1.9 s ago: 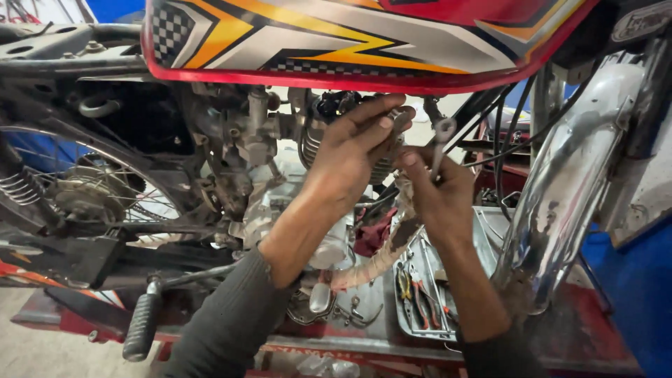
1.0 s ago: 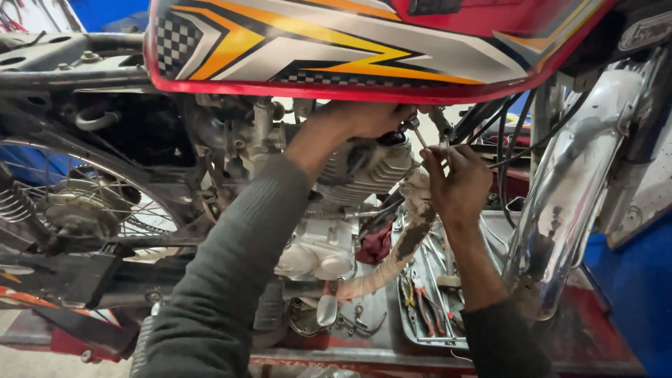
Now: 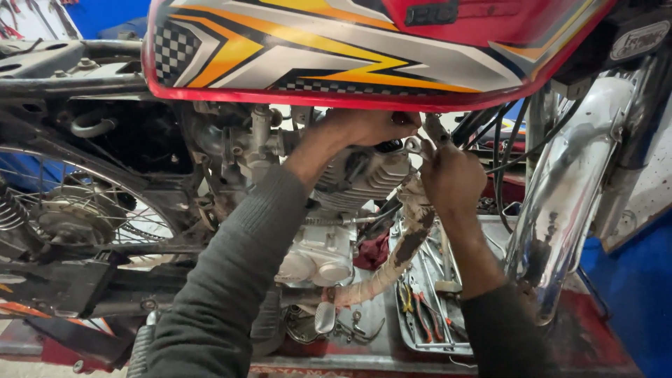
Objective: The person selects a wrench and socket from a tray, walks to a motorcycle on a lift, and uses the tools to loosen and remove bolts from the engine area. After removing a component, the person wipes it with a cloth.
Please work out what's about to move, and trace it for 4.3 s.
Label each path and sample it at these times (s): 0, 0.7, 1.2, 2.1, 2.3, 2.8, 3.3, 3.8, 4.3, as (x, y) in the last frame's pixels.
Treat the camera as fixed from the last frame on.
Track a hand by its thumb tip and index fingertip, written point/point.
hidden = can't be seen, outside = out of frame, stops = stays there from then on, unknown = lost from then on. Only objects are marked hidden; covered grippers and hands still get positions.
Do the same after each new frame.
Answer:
silver ring wrench: (425, 153) (426, 156) (436, 144) (406, 140) (404, 140) (396, 140) (400, 138) (397, 143) (408, 192)
thin metal adjusting tool: hidden hidden hidden (333, 208) (337, 210) (338, 207) (338, 208) (340, 213) (382, 165)
left hand: (414, 141)/(400, 137) (414, 140)/(407, 136) (420, 129)/(421, 123) (305, 210)/(310, 198) (316, 209)/(320, 199) (319, 208)/(323, 199) (318, 209)/(321, 202) (328, 214)/(323, 201) (389, 177)/(388, 158)
right hand: (423, 160)/(434, 165) (426, 180)/(433, 171) (438, 169)/(439, 163) (407, 141)/(402, 133) (399, 140)/(399, 135) (397, 144)/(394, 134) (399, 138)/(397, 132) (394, 143)/(395, 134) (404, 209)/(400, 190)

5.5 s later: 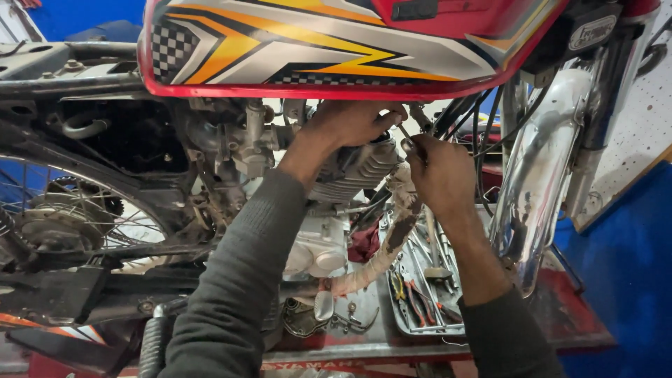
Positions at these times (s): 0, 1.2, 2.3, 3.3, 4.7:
silver ring wrench: (410, 141) (414, 141) (418, 160) (417, 186) (398, 123)
left hand: (390, 128)/(395, 124) (393, 126)/(392, 123) (391, 130)/(388, 124) (407, 126)/(399, 121) (372, 294)/(369, 285)
right hand: (411, 156)/(409, 144) (425, 158)/(436, 172) (426, 169)/(417, 157) (409, 212)/(401, 202) (385, 131)/(396, 123)

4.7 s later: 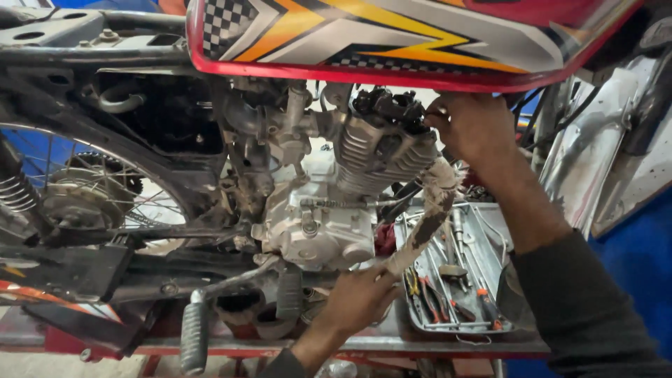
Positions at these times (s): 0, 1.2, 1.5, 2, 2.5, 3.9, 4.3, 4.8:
silver ring wrench: (439, 117) (432, 117) (434, 118) (462, 179) (451, 131) (447, 131) (445, 129) (442, 130)
left hand: (401, 290)/(397, 281) (396, 290)/(395, 277) (396, 289)/(393, 269) (399, 281)/(398, 267) (406, 284)/(403, 271) (410, 287)/(404, 281) stops
right hand: (425, 124)/(437, 116) (425, 126)/(433, 116) (424, 125)/(434, 119) (454, 188)/(469, 190) (454, 147)/(447, 118) (456, 135)/(459, 153) (453, 134)/(455, 139) (450, 136)/(449, 137)

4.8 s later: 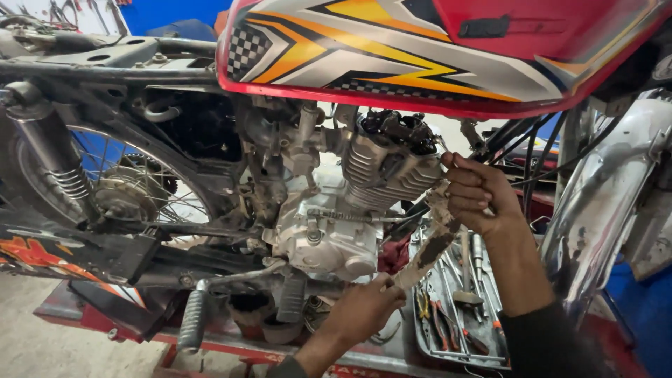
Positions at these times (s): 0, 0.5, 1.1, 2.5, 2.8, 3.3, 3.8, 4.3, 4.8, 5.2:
silver ring wrench: (446, 152) (445, 153) (469, 157) hidden hidden hidden hidden (397, 141) (425, 130) (421, 122)
thin metal adjusting tool: hidden hidden hidden hidden hidden hidden hidden (358, 184) (326, 109) (332, 107)
left hand: (407, 305)/(404, 298) (404, 304)/(402, 295) (406, 306)/(403, 288) (350, 182)/(348, 167) (344, 130)/(335, 118) (364, 115)/(345, 117) (350, 121)/(334, 110) (357, 139)/(367, 127) (348, 125)/(357, 116) (375, 136)/(369, 130)
right hand: (454, 158)/(452, 160) (454, 158)/(451, 159) (454, 149)/(453, 145) (392, 146)/(386, 120) (379, 136)/(410, 145) (372, 132)/(411, 166) (379, 123)/(406, 128) (388, 160)/(393, 170) (409, 130)/(418, 133) (411, 121)/(414, 117)

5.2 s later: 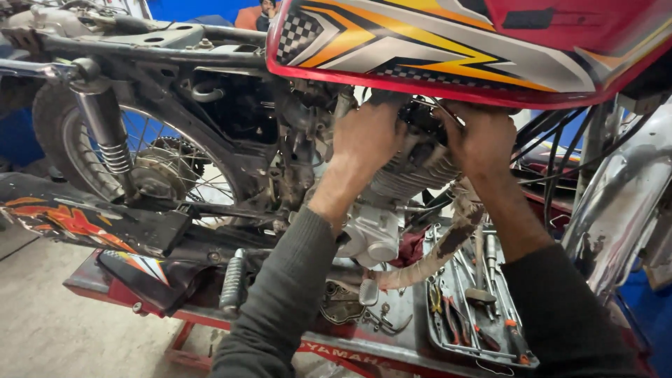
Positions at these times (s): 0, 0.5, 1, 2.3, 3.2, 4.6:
silver ring wrench: (449, 113) (454, 114) (446, 116) (472, 126) (442, 114) hidden
thin metal adjusting tool: (364, 96) (365, 98) hidden (366, 94) (380, 133) (374, 152)
left hand: (405, 124)/(399, 119) (389, 116)/(391, 127) (391, 111)/(393, 121) (418, 138)/(430, 111) (379, 142)/(377, 136) (374, 163)/(375, 158)
right hand: (439, 113)/(442, 109) (449, 113)/(452, 102) (437, 120)/(440, 109) (471, 147)/(455, 147) (444, 121)/(441, 112) (415, 117)/(440, 119)

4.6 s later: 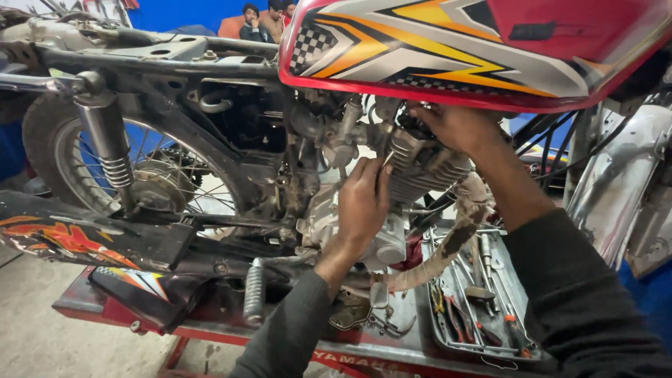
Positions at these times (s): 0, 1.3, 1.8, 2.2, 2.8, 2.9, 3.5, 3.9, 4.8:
left hand: (388, 169)/(387, 165) (378, 104)/(384, 102) (380, 100)/(383, 98) (375, 99)/(379, 97) (384, 99)/(386, 102) (383, 101)/(383, 102) (377, 102)/(379, 101) (382, 105)/(383, 103) (383, 108)/(387, 103)
right hand: (421, 124)/(445, 125) (413, 120)/(434, 118) (409, 113)/(431, 113) (413, 121)/(430, 118) (409, 110)/(425, 106) (410, 112)/(425, 103) (412, 123)/(430, 118) (415, 117)/(435, 114) (441, 124)/(418, 109)

